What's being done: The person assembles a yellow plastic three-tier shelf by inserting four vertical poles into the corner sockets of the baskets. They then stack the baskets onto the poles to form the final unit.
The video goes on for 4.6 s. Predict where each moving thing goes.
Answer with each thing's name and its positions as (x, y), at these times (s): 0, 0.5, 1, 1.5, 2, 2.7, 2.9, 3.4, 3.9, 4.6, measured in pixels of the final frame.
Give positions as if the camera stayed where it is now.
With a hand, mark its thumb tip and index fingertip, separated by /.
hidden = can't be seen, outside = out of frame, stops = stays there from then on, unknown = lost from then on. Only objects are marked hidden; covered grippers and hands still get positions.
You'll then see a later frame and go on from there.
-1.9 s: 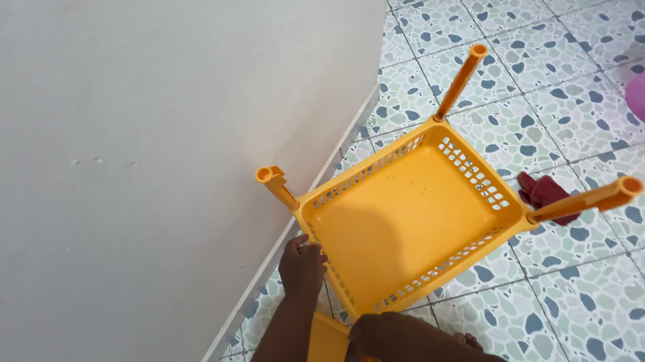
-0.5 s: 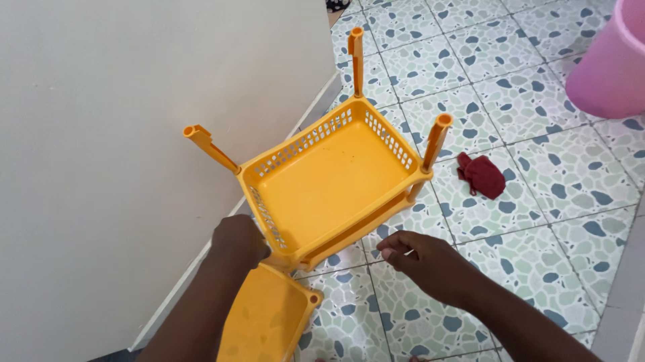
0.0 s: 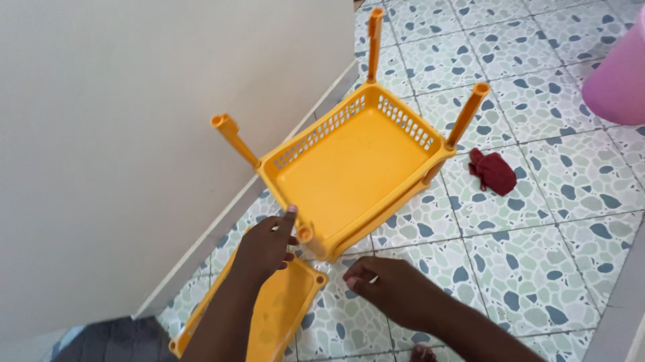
yellow plastic basket tray: (257, 307) (257, 307) (257, 307) (259, 323) (247, 333) (187, 323) (177, 292) (174, 172) (306, 65) (342, 75)
left hand: (294, 213)/(291, 230) (249, 322)/(244, 328) outside (240, 337)/(212, 304) (220, 339)/(190, 308) (137, 336)/(81, 289) (124, 308)/(56, 254) (77, 176)/outside outside (233, 96)/(175, 18)
right hand: (351, 282)/(350, 277) (278, 311)/(277, 301) (291, 351)/(300, 336) (265, 344)/(293, 330) (265, 347)/(280, 343) outside/(245, 337) (199, 336)/(245, 308) (224, 221)/(257, 206) (404, 102)/(496, 49) (435, 104)/(512, 48)

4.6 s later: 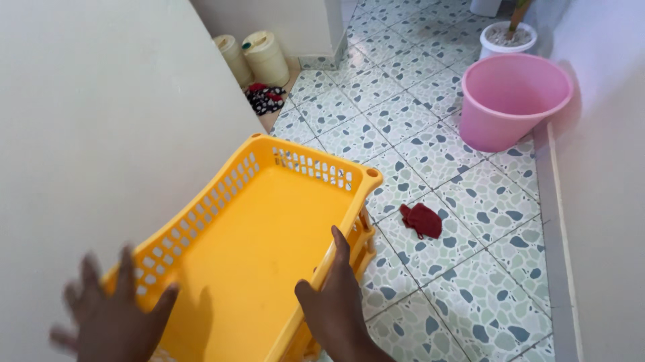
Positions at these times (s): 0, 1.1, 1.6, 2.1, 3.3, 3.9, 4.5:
yellow plastic basket tray: (247, 263) (253, 262) (251, 267) (247, 261) (254, 261) (268, 258) (276, 252)
left hand: (173, 293)/(121, 255) (171, 301)/(128, 286) (160, 291)/(124, 274) (160, 290)/(121, 275) (171, 313)/(121, 298) (179, 304)/(136, 287) (221, 325)/(206, 316)
right hand: (301, 283)/(340, 229) (292, 278)/(334, 245) (304, 286)/(349, 259) (315, 288)/(353, 261) (297, 310)/(319, 297) (303, 314)/(312, 309) (296, 311)/(307, 306)

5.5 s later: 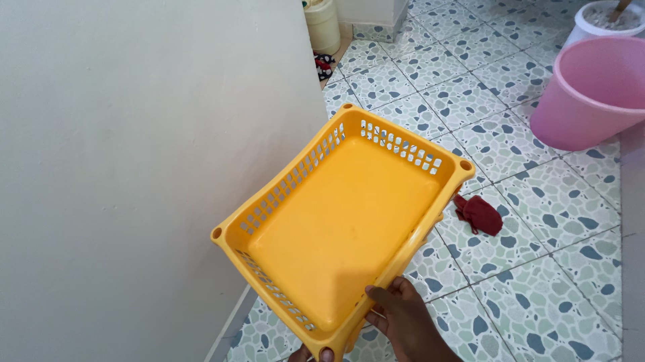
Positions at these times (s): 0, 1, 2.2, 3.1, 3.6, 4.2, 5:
yellow plastic basket tray: (338, 223) (341, 216) (341, 231) (329, 242) (342, 217) (337, 212) (321, 206)
left hand: (334, 335)/(326, 315) (342, 350)/(328, 324) (340, 345)/(341, 336) (341, 343)/(334, 336) (343, 349)/(334, 338) (277, 306)/(286, 301) (243, 236)/(243, 224)
right hand: (372, 285)/(375, 283) (350, 320)/(356, 323) (345, 334)/(347, 335) (343, 338)/(357, 348) (345, 337)/(362, 345) (303, 299)/(325, 306) (258, 265)/(263, 244)

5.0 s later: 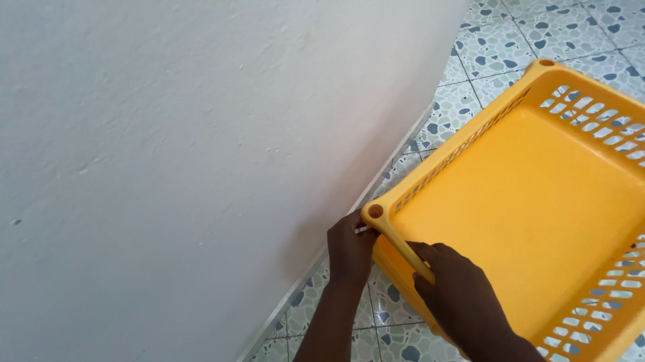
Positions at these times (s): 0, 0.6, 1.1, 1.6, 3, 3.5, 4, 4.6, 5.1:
yellow plastic basket tray: (524, 211) (548, 205) (548, 205) (548, 205) (545, 146) (552, 141) (534, 155) (596, 223) (596, 223)
left hand: (378, 226)/(376, 209) (340, 275)/(328, 259) (410, 133)/(385, 86) outside (541, 77)/(519, 101) (550, 62)/(518, 85) (584, 132)/(550, 89) (626, 174)/(574, 128) (614, 222)/(560, 196)
right hand: (411, 277)/(412, 246) (422, 280)/(434, 244) outside outside (587, 89)/(561, 91) (593, 88)/(561, 83) outside/(626, 169) outside/(630, 185) outside

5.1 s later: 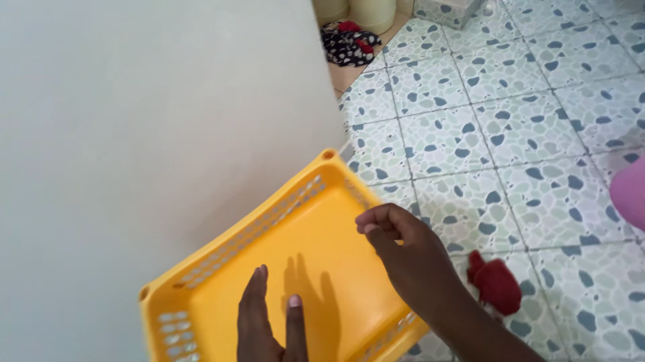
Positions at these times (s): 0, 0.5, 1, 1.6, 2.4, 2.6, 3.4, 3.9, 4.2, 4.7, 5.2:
yellow plastic basket tray: (297, 282) (297, 282) (297, 282) (297, 282) (278, 297) (267, 305) (297, 247) (304, 230) (303, 235) (312, 229) (308, 232)
left hand: (290, 297)/(257, 271) (182, 344)/(159, 300) (197, 327)/(177, 275) outside outside outside outside outside/(282, 340) outside/(278, 361) outside/(281, 346) outside/(286, 356)
right hand: (372, 233)/(365, 230) (225, 325)/(267, 269) (198, 337)/(213, 307) outside outside outside outside/(282, 341) (271, 352)/(278, 354) (269, 349)/(280, 359) (265, 357)/outside outside

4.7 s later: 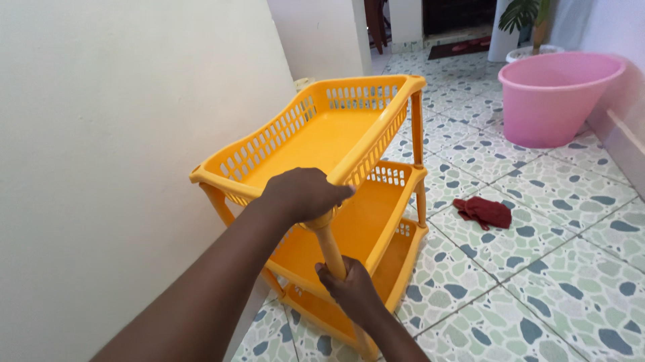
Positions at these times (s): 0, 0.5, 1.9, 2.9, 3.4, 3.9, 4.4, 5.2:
left hand: (354, 191)/(329, 207) (358, 188)/(336, 209) (350, 158)/(342, 179) (344, 175)/(341, 171) (365, 180)/(341, 184) (357, 182)/(340, 187) (351, 169)/(336, 186) (352, 169)/(328, 177)
right hand: (316, 266)/(328, 280) (317, 274)/(329, 281) (340, 192)/(322, 218) (341, 186)/(323, 214) (332, 268)/(329, 246) (324, 245)/(333, 269) (317, 250)/(328, 255) (321, 255)/(333, 267)

